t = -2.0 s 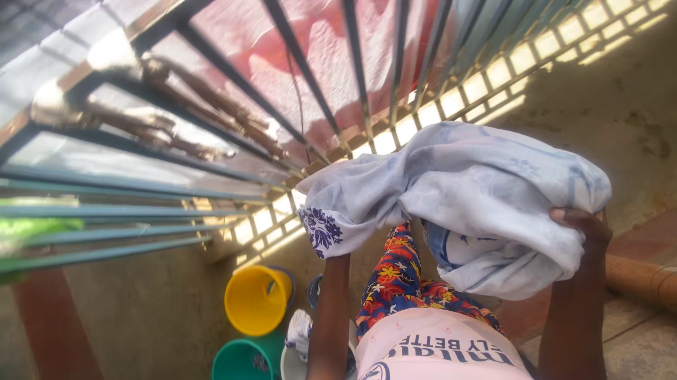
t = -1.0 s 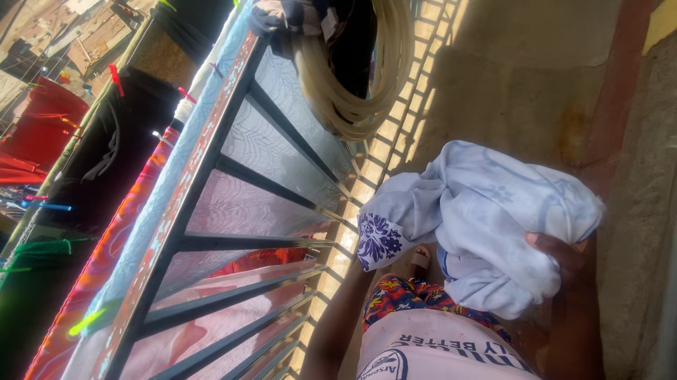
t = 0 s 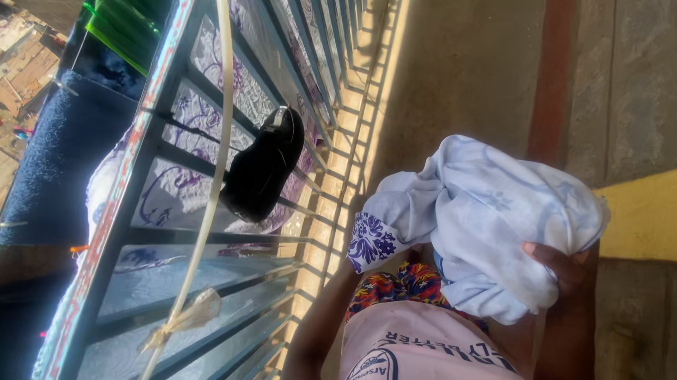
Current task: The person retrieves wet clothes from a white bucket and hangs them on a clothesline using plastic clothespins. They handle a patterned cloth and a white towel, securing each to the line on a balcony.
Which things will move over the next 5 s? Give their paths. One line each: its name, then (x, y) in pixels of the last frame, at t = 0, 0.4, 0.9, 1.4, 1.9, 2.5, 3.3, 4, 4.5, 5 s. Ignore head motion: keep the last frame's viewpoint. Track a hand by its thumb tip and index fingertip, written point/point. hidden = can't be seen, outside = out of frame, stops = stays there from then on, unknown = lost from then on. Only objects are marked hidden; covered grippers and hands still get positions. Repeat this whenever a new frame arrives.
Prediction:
white cloth with blue floral pattern: (487, 224) (500, 46) outside outside outside outside outside outside outside outside
left hand: (395, 232)/(390, 211) (408, 110)/(401, 96) outside outside outside outside outside outside outside outside
right hand: (535, 239)/(547, 193) outside outside outside outside outside outside outside outside outside

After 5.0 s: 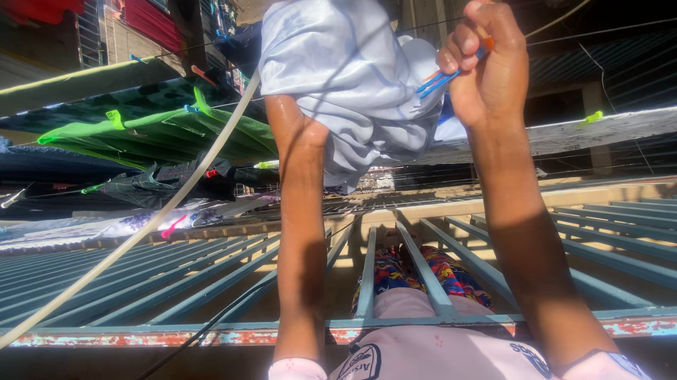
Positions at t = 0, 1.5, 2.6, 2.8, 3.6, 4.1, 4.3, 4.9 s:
white cloth with blue floral pattern: (349, 90) (366, 114) (417, 76) (392, 91) (394, 75) (401, 87) (418, 83) (478, 78)
blue plastic clothespin: (444, 79) hidden (459, 92) (459, 100) hidden hidden hidden hidden
left hand: (280, 59)/(294, 43) (341, 80)/(328, 61) (326, 114)/(329, 100) (299, 76)/(313, 69) (382, 34)/(399, 39) (382, 36)/(396, 42) (365, 91)/(367, 79) (365, 138)/(367, 118)
right hand: (481, 3)/(478, 15) (356, 167)/(356, 138) (493, 15)/(498, 42) (475, 39)/(478, 51) (370, 147)/(377, 119) (392, 103)/(391, 84) (421, 70)/(416, 57) (524, 40)/(513, 23)

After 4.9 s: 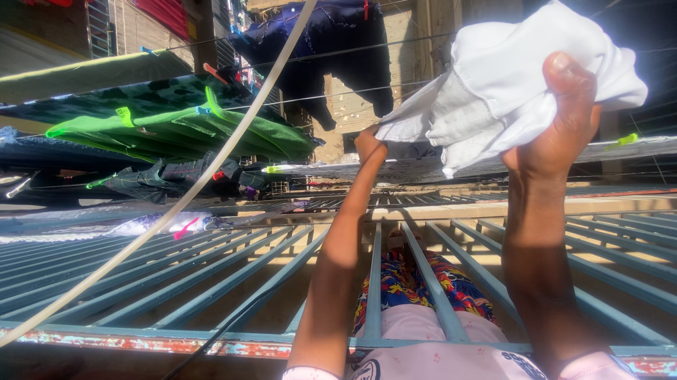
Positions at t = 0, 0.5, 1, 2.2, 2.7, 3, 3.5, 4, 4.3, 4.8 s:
white cloth with blue floral pattern: (502, 90) (456, 94) (445, 97) (386, 102) (403, 118) (427, 112) (435, 102) (430, 113) (444, 99) (436, 106)
blue plastic clothespin: hidden hidden hidden hidden hidden hidden (496, 94) (423, 81) (383, 74) (467, 64)
orange plastic clothespin: hidden hidden hidden hidden hidden hidden hidden hidden (398, 44) (451, 62)
left hand: (377, 141)/(380, 120) (431, 66)/(440, 44) (397, 104)/(397, 84) (303, 86)/(290, 84) (358, 89)/(354, 78) (430, 108)/(418, 95) (425, 103)/(426, 93) (422, 118)/(420, 95) (418, 116)/(410, 105) (419, 114)/(416, 96)
right hand: (565, 63)/(554, 41) (458, 99)/(460, 80) (467, 82)/(465, 77) (444, 58)/(461, 57) (439, 73)/(448, 74) (420, 78)/(449, 73) (460, 67)/(455, 76) (448, 64)/(442, 65) (375, 41)/(372, 47) (444, 79)/(463, 65)

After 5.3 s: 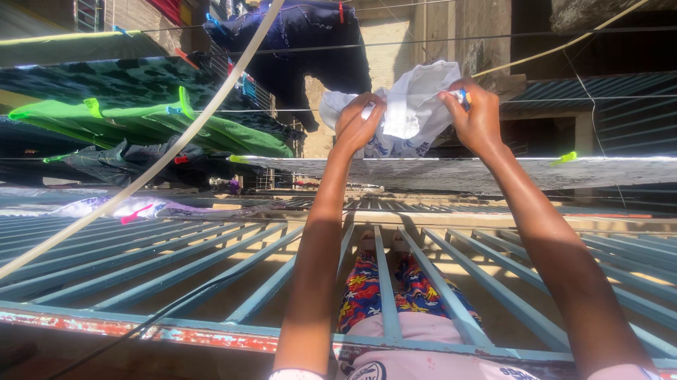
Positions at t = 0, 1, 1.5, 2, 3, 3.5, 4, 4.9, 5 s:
white cloth with blue floral pattern: (407, 108) (396, 110) (376, 106) (364, 97) (287, 120) (298, 132) (296, 139) (318, 140) (319, 143)
blue plastic clothespin: (462, 97) (448, 55) (430, 69) (501, 50) (293, 108) hidden hidden hidden hidden
orange plastic clothespin: (469, 98) (459, 64) hidden hidden (299, 111) hidden hidden hidden hidden
left hand: (382, 105)/(378, 104) (376, 117)/(377, 104) (356, 113)/(365, 90) (262, 67)/(264, 53) (304, 154)/(286, 114) (295, 151)/(283, 127) (292, 148)/(280, 141) (292, 151)/(275, 115) (294, 153)/(277, 119)
right hand: (437, 97)/(447, 93) (430, 57)/(440, 58) (405, 76)/(419, 73) (469, 60)/(488, 52) (280, 104)/(295, 114) (294, 56)/(300, 83) (271, 93)/(281, 95) (290, 128)/(296, 118) (291, 130)/(297, 122)

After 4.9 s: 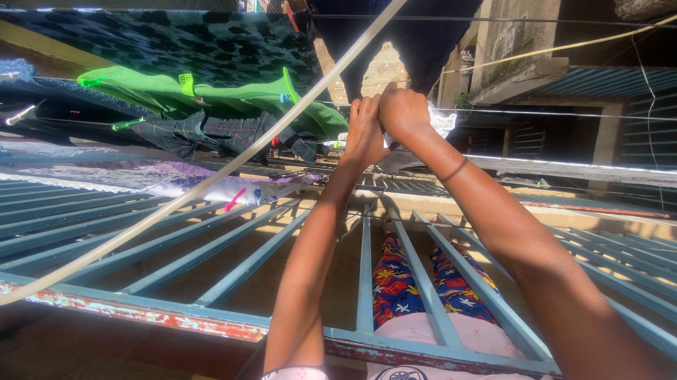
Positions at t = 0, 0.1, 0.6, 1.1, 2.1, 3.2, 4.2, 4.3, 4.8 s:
white cloth with blue floral pattern: (428, 127) (428, 130) (410, 105) (457, 94) (539, 112) (630, 142) outside outside outside
orange plastic clothespin: hidden hidden (416, 66) (533, 135) hidden outside outside outside outside
left hand: (399, 138)/(389, 95) (401, 140)/(390, 100) (397, 121)/(391, 97) (487, 113)/(484, 97) (594, 124)/(571, 96) outside/(653, 120) outside outside outside
right hand: (389, 109)/(396, 98) (389, 111)/(395, 102) (401, 71)/(414, 39) (508, 153)/(519, 155) (624, 131)/(619, 111) outside outside outside outside

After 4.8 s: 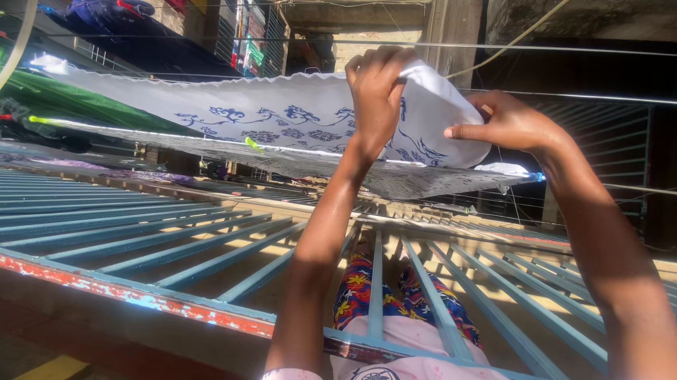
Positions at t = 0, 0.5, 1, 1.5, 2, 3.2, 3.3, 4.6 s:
white cloth with blue floral pattern: (296, 114) (340, 92) (327, 107) (347, 118) (372, 113) (359, 130) (358, 126) (347, 126)
orange plastic clothespin: (499, 61) (566, 22) hidden hidden hidden hidden hidden hidden
left hand: (405, 79)/(412, 53) (432, 17)/outside (459, 111)/(460, 91) (461, 129)/(459, 106) (553, 120)/(570, 95) (535, 130)/(528, 119) (535, 132)/(533, 120) (513, 120)/(521, 107)
right hand: (453, 135)/(455, 123) (542, 40)/(541, 45) (498, 105)/(508, 84) (533, 129)/(532, 119) (545, 87)/(570, 79) (545, 94)/(553, 106) (540, 99)/(552, 112) (522, 104)/(524, 111)

